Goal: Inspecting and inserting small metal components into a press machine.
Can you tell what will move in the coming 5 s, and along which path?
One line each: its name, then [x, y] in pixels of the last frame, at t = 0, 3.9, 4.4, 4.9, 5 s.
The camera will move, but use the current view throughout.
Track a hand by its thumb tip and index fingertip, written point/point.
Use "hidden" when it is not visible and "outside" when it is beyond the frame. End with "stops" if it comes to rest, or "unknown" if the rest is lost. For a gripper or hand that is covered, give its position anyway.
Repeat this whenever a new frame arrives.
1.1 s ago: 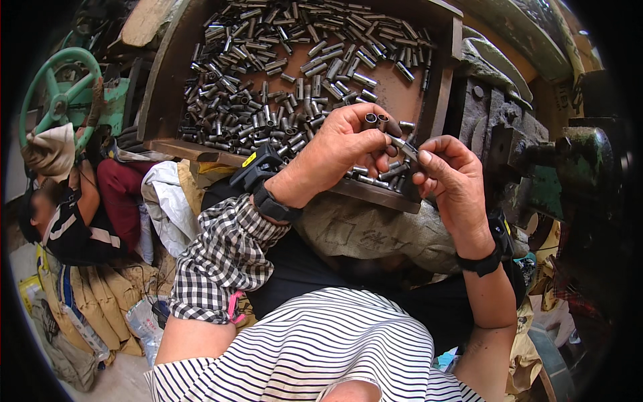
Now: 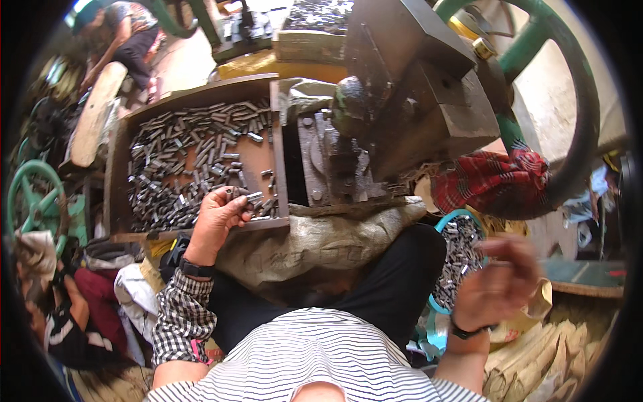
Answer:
bunch of small metal tubes: [244, 197] [337, 147] [335, 146] hidden hidden
press handwheel with red plaid cloth: [522, 181] hidden [556, 202] [450, 187] [450, 187]
left hand: [243, 198]/[245, 194] [330, 144]/[335, 141] [329, 145]/[328, 144] [252, 206]/[250, 194] [247, 211]/[244, 199]

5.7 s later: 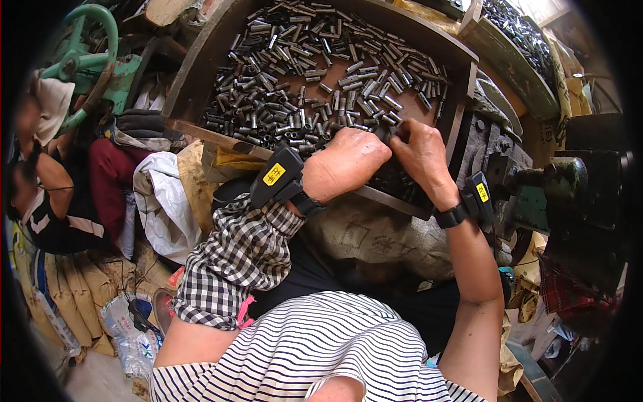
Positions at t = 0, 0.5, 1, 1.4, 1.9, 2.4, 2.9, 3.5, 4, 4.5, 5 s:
small metal tube: hidden [421, 171] [421, 168] [424, 169] [425, 168] [419, 201] [382, 136] [392, 141] [402, 146] [403, 148] [412, 160]
left hand: [370, 163]/[373, 160] [408, 162]/[405, 157] [413, 158]/[417, 154] [415, 157]/[419, 157] [419, 154]/[419, 159] [426, 214]/[440, 183] [385, 145]/[392, 133] [399, 152]/[397, 142] [419, 158]/[420, 154] [420, 161]/[420, 159] [423, 173]/[425, 171]
right hand: [396, 137]/[406, 134] [429, 175]/[425, 174] [436, 170]/[428, 171] [440, 169]/[431, 171] [441, 170]/[439, 172] [430, 198]/[422, 162] [428, 102]/[425, 91] [427, 173]/[428, 165] [435, 166]/[427, 164] [437, 167]/[431, 167] [439, 172]/[438, 171]

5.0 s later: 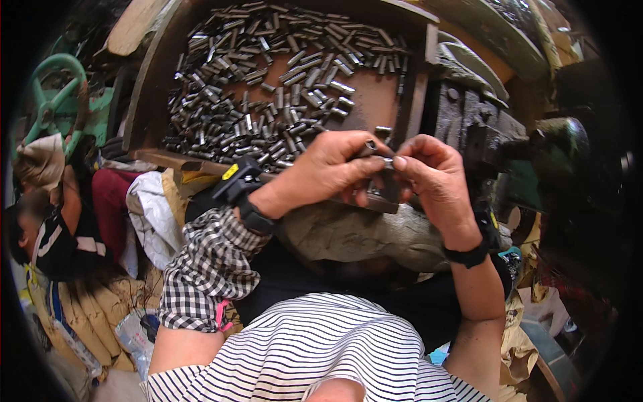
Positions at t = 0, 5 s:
left hand: [380, 164]/[385, 161] [250, 214]/[248, 200]
right hand: [401, 160]/[401, 158] [456, 264]/[471, 250]

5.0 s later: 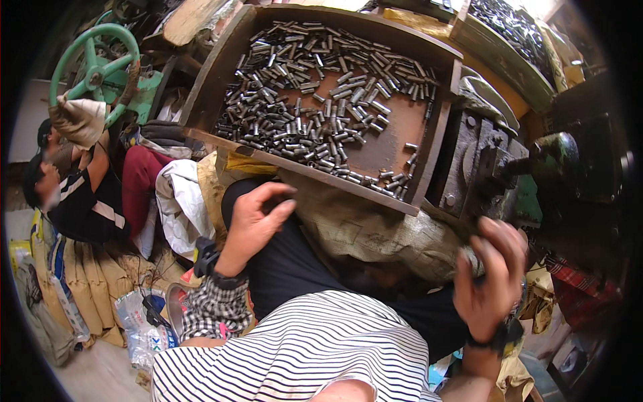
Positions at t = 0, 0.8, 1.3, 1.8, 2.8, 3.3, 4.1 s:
left hand: [293, 201]/[292, 189] [358, 146]/[357, 131] [389, 150]/[386, 138] [398, 151]/[404, 150] [402, 146]/[405, 152] [406, 178]/[419, 158] [359, 146]/[356, 132]
right hand: [467, 256]/[479, 242] [399, 141]/[407, 133] [420, 161]/[424, 160] [422, 165]/[423, 158] [429, 159]/[429, 157] [416, 170]/[415, 157] [391, 97]/[394, 89]

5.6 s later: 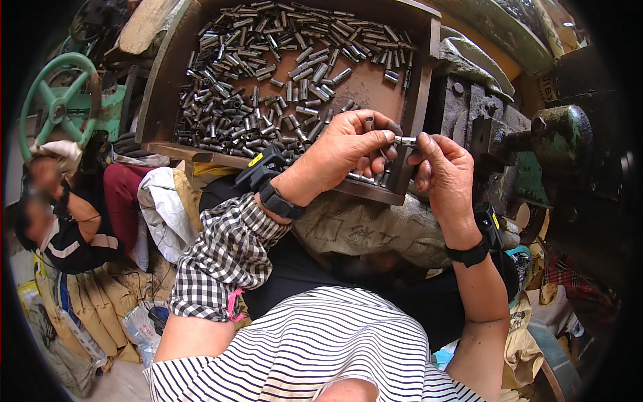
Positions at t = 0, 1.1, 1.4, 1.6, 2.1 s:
small metal tube: [369, 125] [385, 148] [389, 149] [386, 141] [379, 147]
small metal tube: [406, 141] [410, 150] [414, 158] stops
left hand: [390, 131]/[396, 131] [407, 155]/[403, 147] [410, 161]/[408, 153] [409, 154]/[414, 150] [407, 156]/[409, 150]
right hand: [425, 137]/[414, 142] [427, 143]/[416, 155] [430, 149]/[417, 166] [436, 151]/[422, 169] [427, 153]/[416, 168]

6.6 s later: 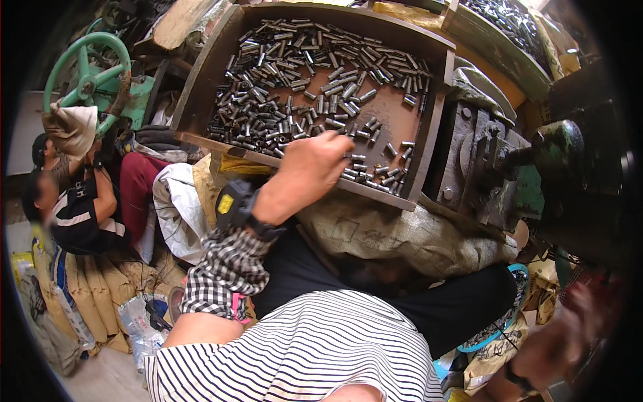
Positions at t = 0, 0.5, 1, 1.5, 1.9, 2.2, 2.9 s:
small metal tube: hidden hidden [402, 149] [410, 160] [409, 155] [418, 154] [410, 156]
left hand: [343, 162]/[345, 148] [357, 157]/[357, 152] [380, 150]/[377, 140] [396, 149]/[402, 147] [398, 145]/[404, 147] [398, 144]/[403, 146] [403, 150]/[403, 144]

